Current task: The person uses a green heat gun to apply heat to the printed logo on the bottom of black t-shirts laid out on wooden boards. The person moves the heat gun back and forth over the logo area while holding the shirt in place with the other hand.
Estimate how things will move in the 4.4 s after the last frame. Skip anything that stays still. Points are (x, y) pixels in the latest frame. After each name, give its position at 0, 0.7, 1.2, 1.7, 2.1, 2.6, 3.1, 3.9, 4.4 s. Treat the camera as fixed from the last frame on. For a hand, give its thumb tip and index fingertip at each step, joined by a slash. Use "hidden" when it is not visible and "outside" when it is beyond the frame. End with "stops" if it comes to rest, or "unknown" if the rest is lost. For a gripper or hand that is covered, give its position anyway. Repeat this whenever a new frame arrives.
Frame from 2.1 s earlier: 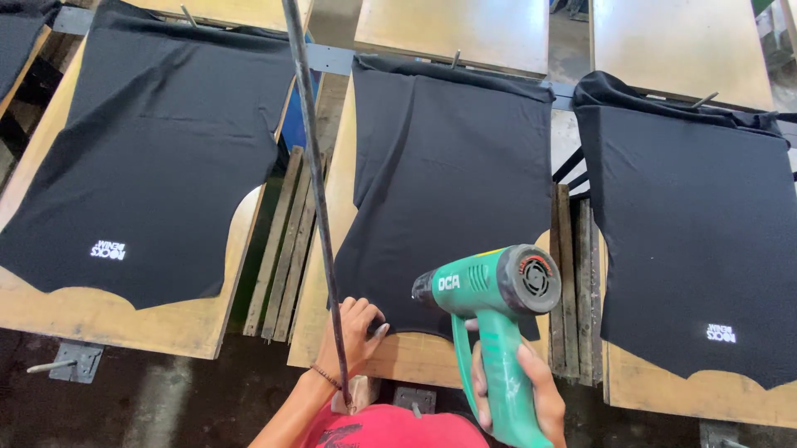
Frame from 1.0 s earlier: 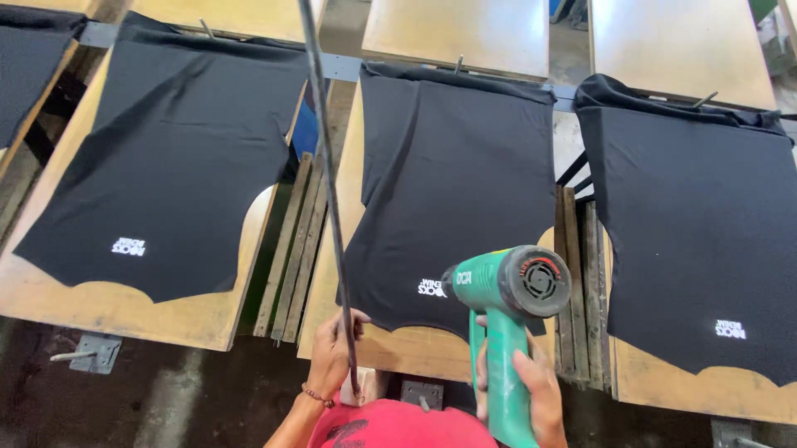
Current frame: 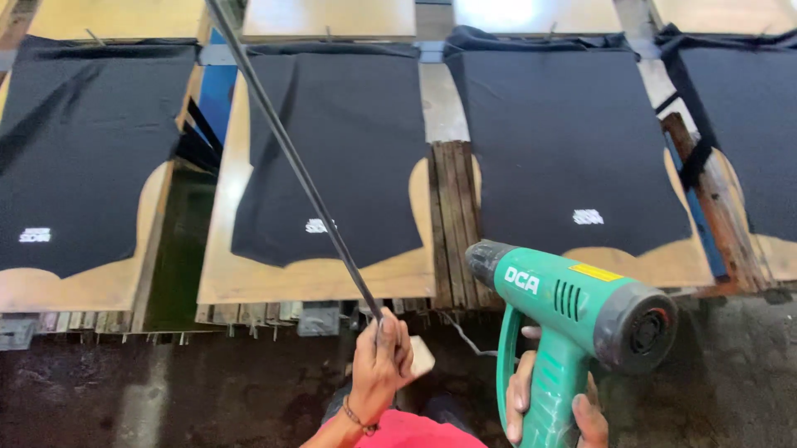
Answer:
green heat gun: (568, 319) outside outside outside outside outside outside outside outside
black t-shirt with white logo: (563, 143) (563, 143) (563, 143) (563, 143) (563, 143) (563, 143) (563, 143) (563, 145) (591, 135)
white power socket on black cable: (417, 357) (672, 370) (770, 356) (700, 338) (636, 313) (585, 287) (578, 283) stops
left hand: (391, 319)/(393, 343) (657, 290)/(671, 341) (783, 284)/(783, 316) (687, 269)/(694, 292) (596, 246)/(612, 252) (555, 229)/(583, 239) (502, 223)/(497, 217) (522, 199)/(525, 205) (565, 174)/(566, 173)
right hand: (580, 391)/(526, 330) outside outside outside outside outside/(770, 182) outside/(776, 178) outside outside

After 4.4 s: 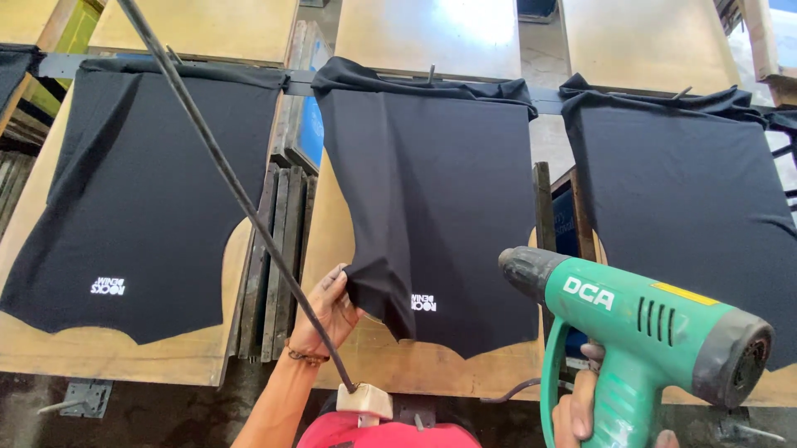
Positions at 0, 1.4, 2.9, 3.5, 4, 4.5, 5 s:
green heat gun: (635, 337) (518, 313) (481, 300) (509, 308) (515, 310) (492, 310) (483, 306)
black t-shirt with white logo: (442, 209) (427, 208) stops
left hand: (347, 276)/(348, 276) (380, 321)/(379, 312) (371, 326)/(369, 313) (369, 324)/(368, 313) (360, 322)/(363, 313) (354, 320)/(357, 313) (355, 324)/(358, 319)
right hand: (670, 429)/(592, 345) (549, 353)/(491, 332) (497, 338)/(457, 321) (531, 342)/(483, 328) (536, 348)/(488, 331) (521, 350)/(466, 330) (505, 346)/(458, 327)

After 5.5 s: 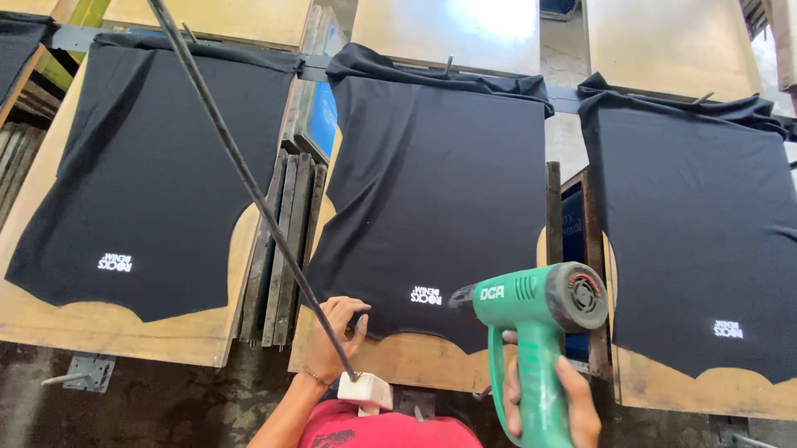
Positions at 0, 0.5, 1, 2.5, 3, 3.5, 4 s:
green heat gun: (534, 316) (531, 315) (526, 315) (489, 301) (488, 296) (513, 300) (519, 313)
right hand: (560, 357)/(501, 336) (553, 357)/(498, 333) (541, 355)/(498, 331) (512, 345)/(464, 322) (511, 339)/(465, 317) (527, 344)/(488, 323) (539, 358)/(492, 336)

